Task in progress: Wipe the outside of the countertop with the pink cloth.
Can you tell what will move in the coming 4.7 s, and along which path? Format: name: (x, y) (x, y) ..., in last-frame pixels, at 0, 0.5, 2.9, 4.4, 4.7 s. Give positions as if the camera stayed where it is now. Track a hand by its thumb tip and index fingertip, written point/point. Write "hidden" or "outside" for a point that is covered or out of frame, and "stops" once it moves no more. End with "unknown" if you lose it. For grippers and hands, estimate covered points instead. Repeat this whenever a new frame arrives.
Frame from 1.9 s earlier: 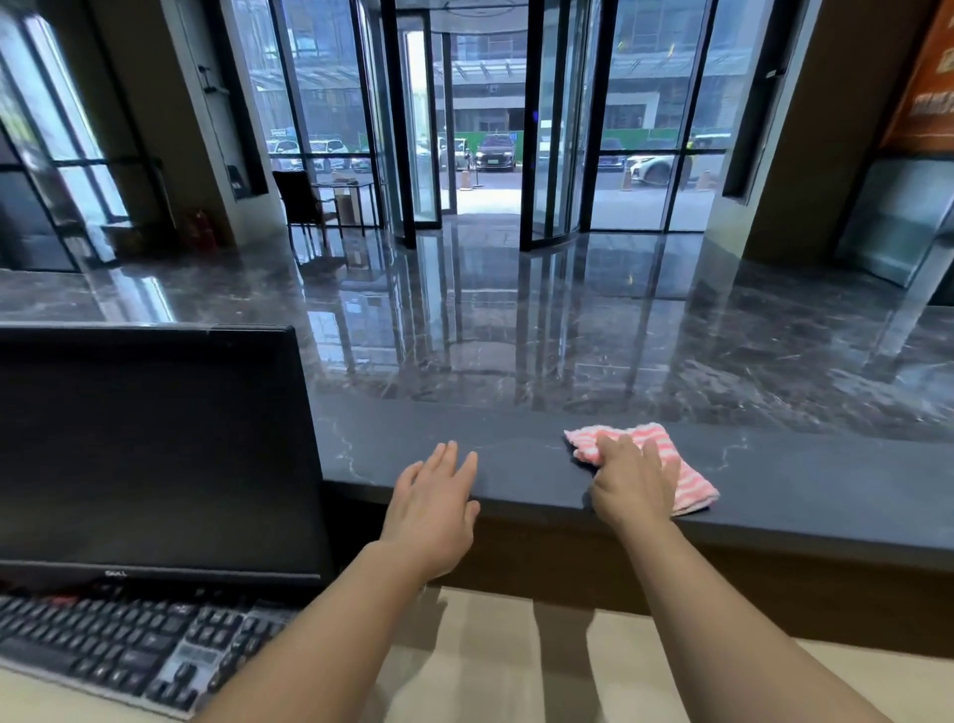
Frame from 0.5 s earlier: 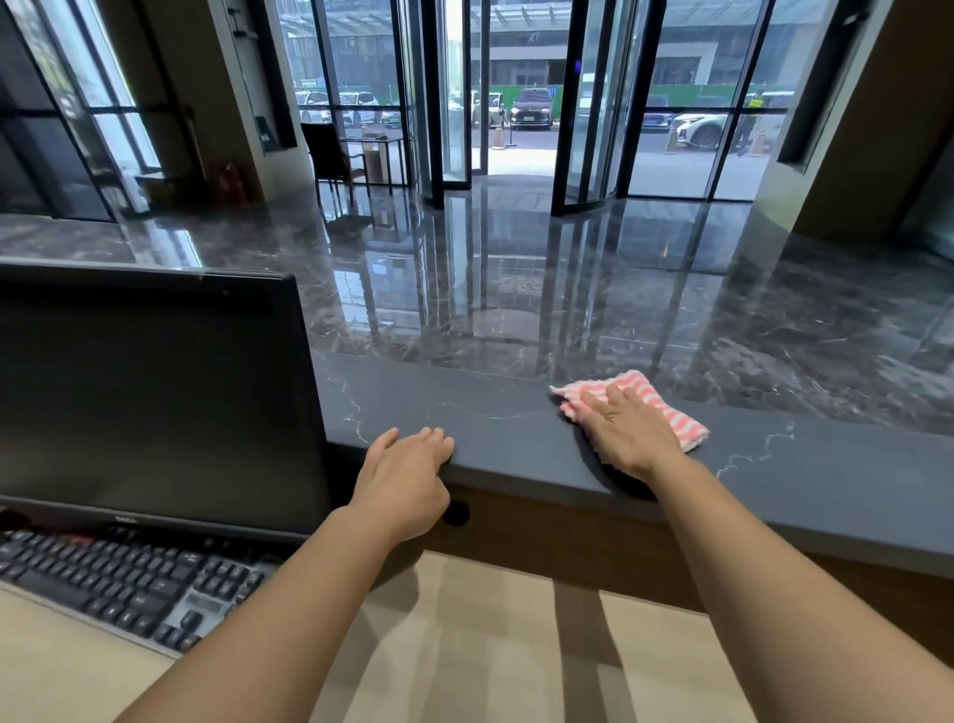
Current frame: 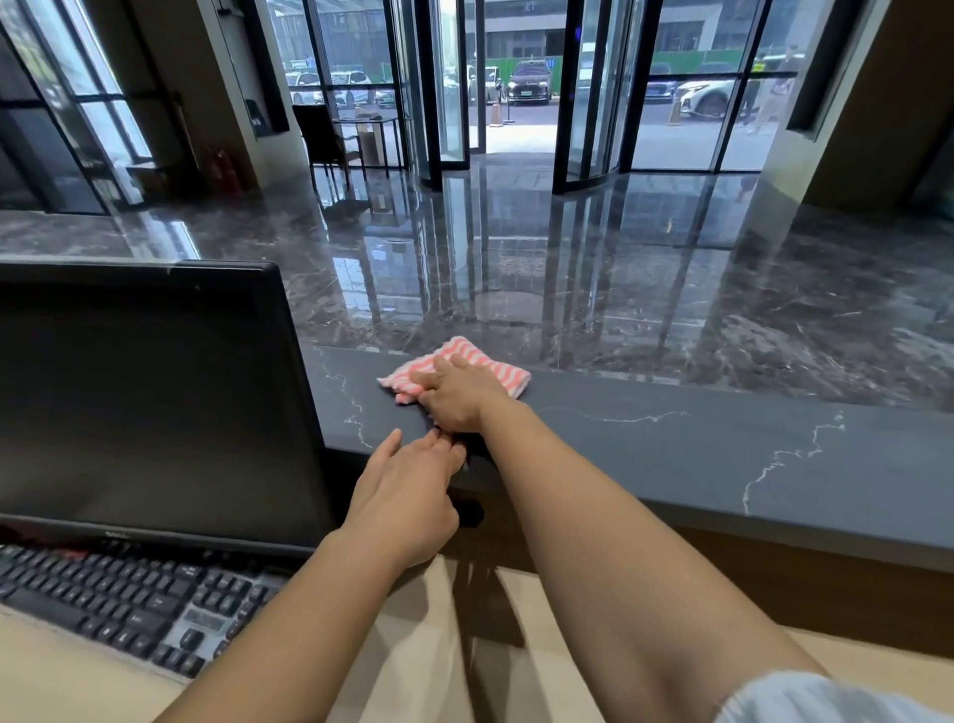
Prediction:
pink and white striped cloth: (455, 373) (716, 406) (884, 543) hidden outside
left hand: (443, 476)/(470, 415) (458, 482)/(463, 454) (843, 557)/(875, 557) unknown
right hand: (429, 398)/(414, 379) (673, 411)/(658, 387) (831, 508)/(849, 526) unknown

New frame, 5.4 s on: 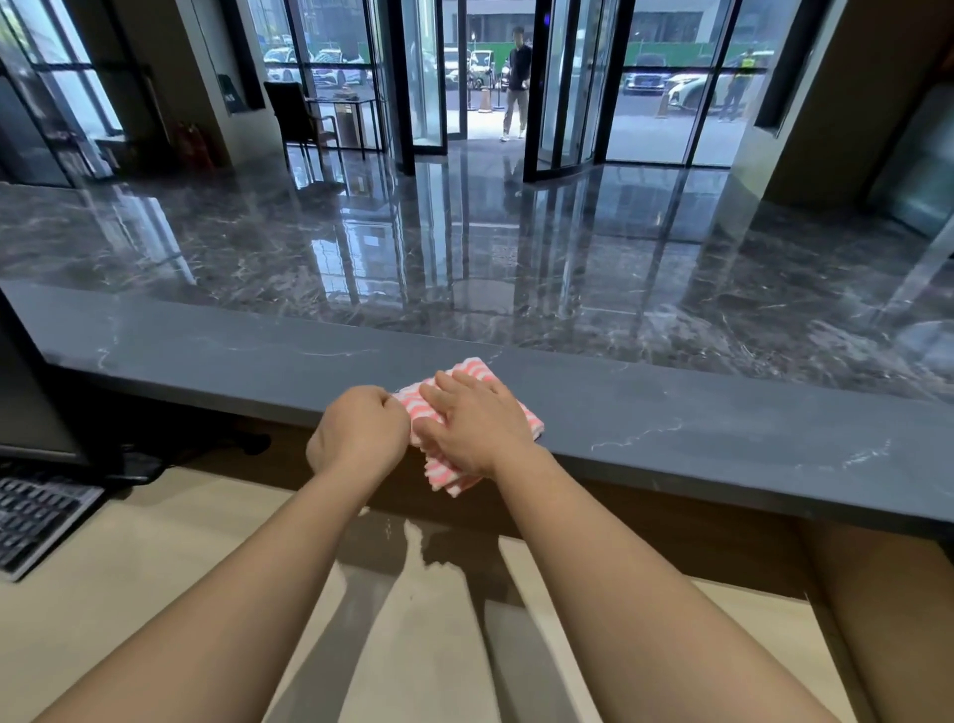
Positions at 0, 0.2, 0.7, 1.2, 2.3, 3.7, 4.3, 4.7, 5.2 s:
pink and white striped cloth: (465, 420) (553, 410) (582, 391) (474, 368) (678, 444) (838, 418) (754, 470) (665, 457) (869, 488)
left hand: (392, 400)/(404, 416) (426, 391)/(432, 392) (433, 401)/(433, 374) (435, 402)/(433, 372) (592, 426)/(587, 415) (628, 440)/(641, 406) (573, 437)/(612, 401) (515, 438)/(550, 404) (514, 447)/(531, 434)
right hand: (426, 411)/(427, 381) (529, 394)/(535, 370) (544, 372)/(562, 351) (452, 352)/(458, 334) (642, 414)/(643, 385) (807, 391)/(798, 386) (712, 458)/(797, 458) (619, 462)/(710, 460) (830, 495)/(918, 497)

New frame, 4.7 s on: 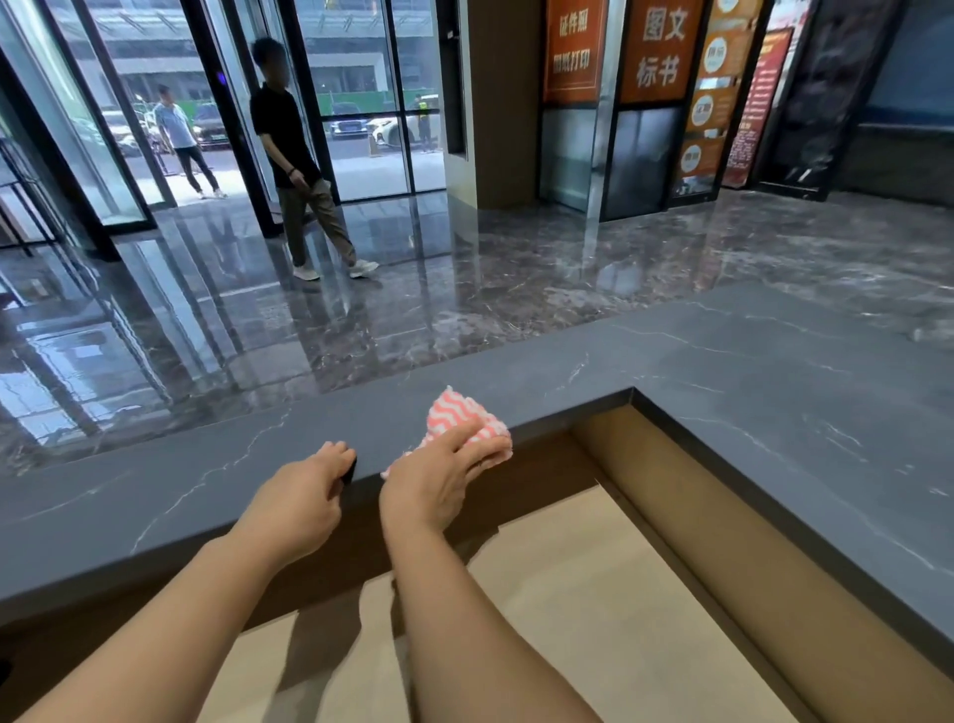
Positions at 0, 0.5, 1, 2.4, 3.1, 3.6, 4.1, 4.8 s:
pink and white striped cloth: (459, 432) (583, 389) (428, 461) (653, 370) (688, 388) (616, 350) (728, 303) (691, 333)
left hand: (331, 481)/(352, 435) (333, 489)/(346, 470) (298, 487)/(317, 436) (636, 396)/(613, 371) (674, 402)/(665, 397) (658, 388)/(643, 384) (710, 361)/(692, 366) (754, 382)/(704, 375)
right hand: (428, 454)/(490, 418) (566, 404)/(607, 381) (375, 459)/(399, 429) (629, 392)/(621, 385) (662, 403)/(641, 405) (600, 357)/(581, 353) (708, 304)/(688, 294) (679, 336)/(650, 326)

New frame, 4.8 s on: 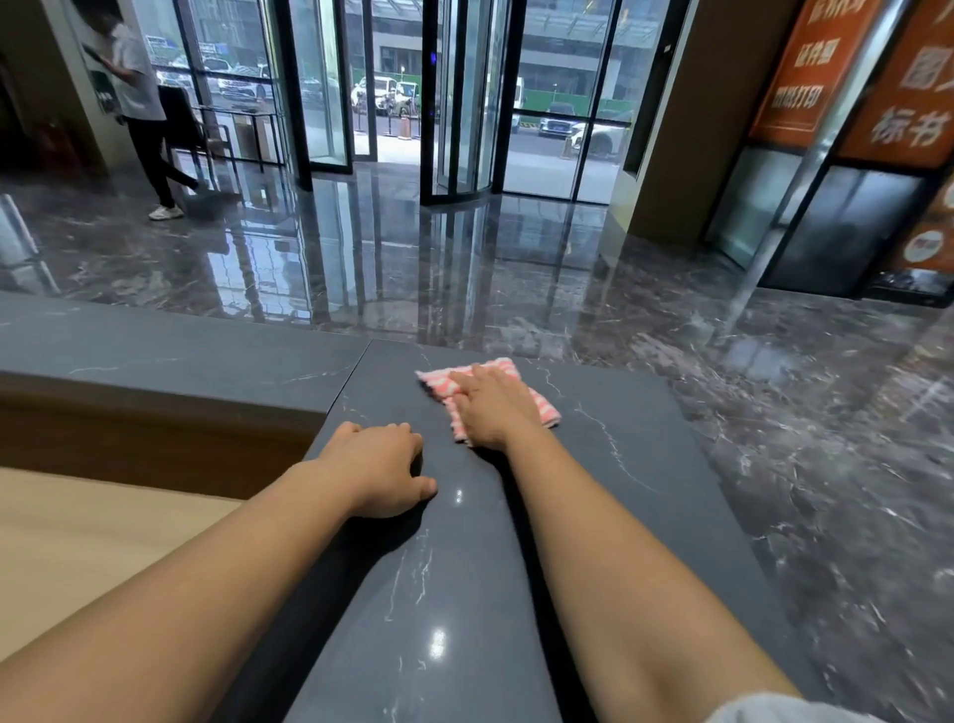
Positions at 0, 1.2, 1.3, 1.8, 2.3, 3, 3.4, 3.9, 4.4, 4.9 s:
pink and white striped cloth: (492, 398) (555, 432) (608, 440) (601, 468) (520, 477) (541, 516) (509, 544) (734, 612) (459, 627) (715, 662)
left hand: (439, 473)/(420, 441) (434, 479)/(418, 448) (433, 479)/(418, 446) (433, 479)/(420, 438) (424, 502)/(417, 450) (415, 608)/(407, 509) (381, 672)/(385, 553) outside/(371, 638) outside/(357, 693) outside/(353, 679)
right hand: (459, 392)/(451, 371) (519, 423)/(514, 396) (580, 431)/(575, 403) (554, 452)/(560, 420) (490, 482)/(487, 441) (494, 515)/(510, 458) (461, 542)/(468, 478) (673, 581)/(677, 531) (395, 625)/(421, 549) (661, 635)/(659, 576)

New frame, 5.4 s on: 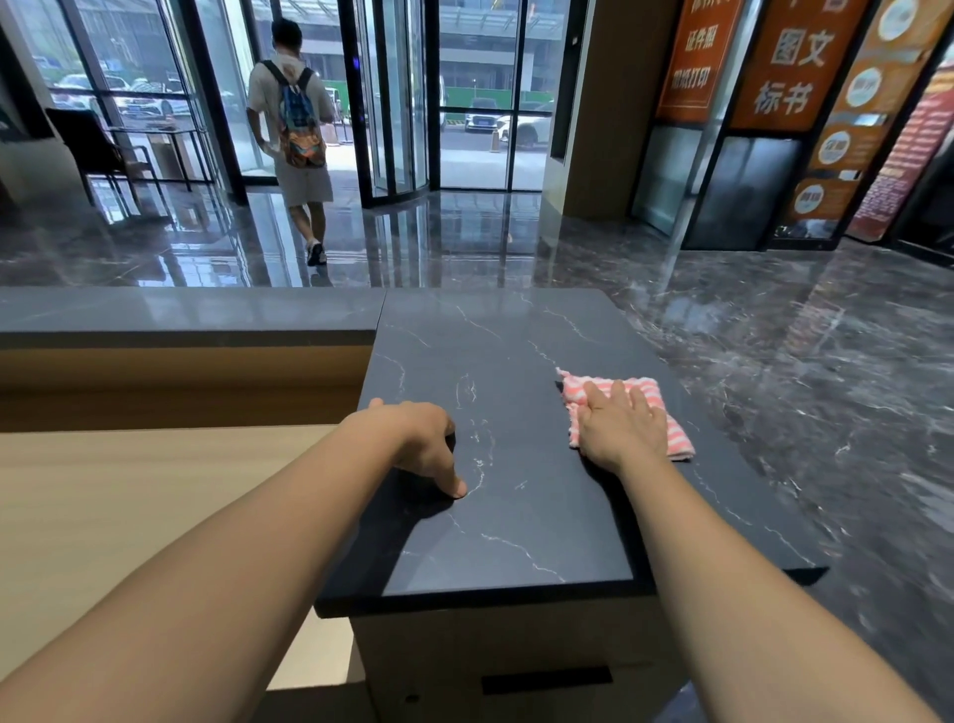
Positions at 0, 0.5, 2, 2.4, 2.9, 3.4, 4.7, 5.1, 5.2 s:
pink and white striped cloth: (623, 416) (547, 440) (736, 518) (676, 513) (606, 472) (626, 379) (506, 327) (488, 335) (436, 350)
left hand: (471, 484)/(448, 435) (468, 487)/(458, 441) (486, 513)/(482, 463) (489, 513)/(485, 464) (491, 470)/(472, 457) (465, 371)/(461, 357) (348, 333)/(360, 354) (337, 346)/(351, 369) (334, 345)/(352, 370)
right hand: (587, 403)/(588, 380) (518, 433)/(514, 403) (686, 494)/(680, 459) (622, 498)/(629, 453) (571, 454)/(571, 422) (599, 364)/(603, 348) (485, 323)/(482, 308) (450, 334)/(452, 317) (404, 347)/(406, 327)

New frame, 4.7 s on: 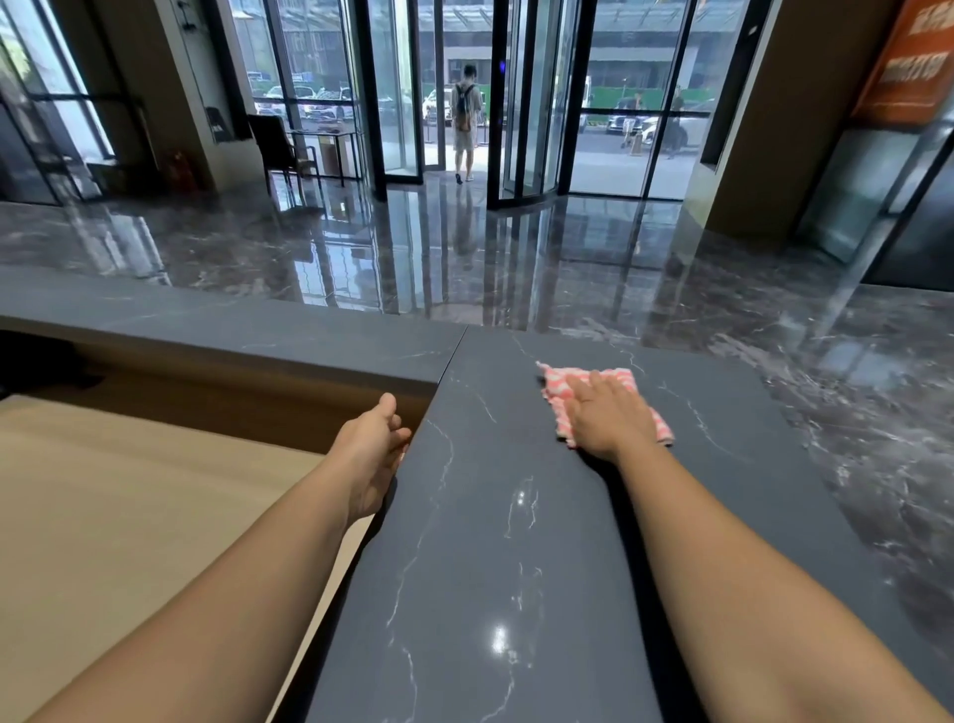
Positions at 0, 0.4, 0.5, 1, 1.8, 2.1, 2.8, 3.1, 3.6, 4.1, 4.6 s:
pink and white striped cloth: (602, 405) (574, 418) (502, 429) (441, 460) (461, 494) (408, 529) (644, 566) (439, 578) (403, 618) (703, 718) outside
left hand: (394, 399)/(409, 420) (378, 414)/(396, 437) (373, 413)/(396, 438) (360, 420)/(390, 449) (334, 472)/(370, 527) (319, 483)/(373, 521) (313, 501)/(368, 550) (299, 531)/(359, 579) (277, 533)/(348, 576) (232, 603)/(316, 638) (183, 670)/(283, 711)
right hand: (575, 398)/(575, 373) (524, 410)/(532, 384) (462, 422)/(472, 391) (410, 458)/(416, 418) (405, 486)/(425, 442) (348, 529)/(374, 481) (582, 535)/(546, 524) (385, 582)/(390, 532) (371, 629)/(374, 574) (617, 673)/(594, 601) outside/(275, 675)

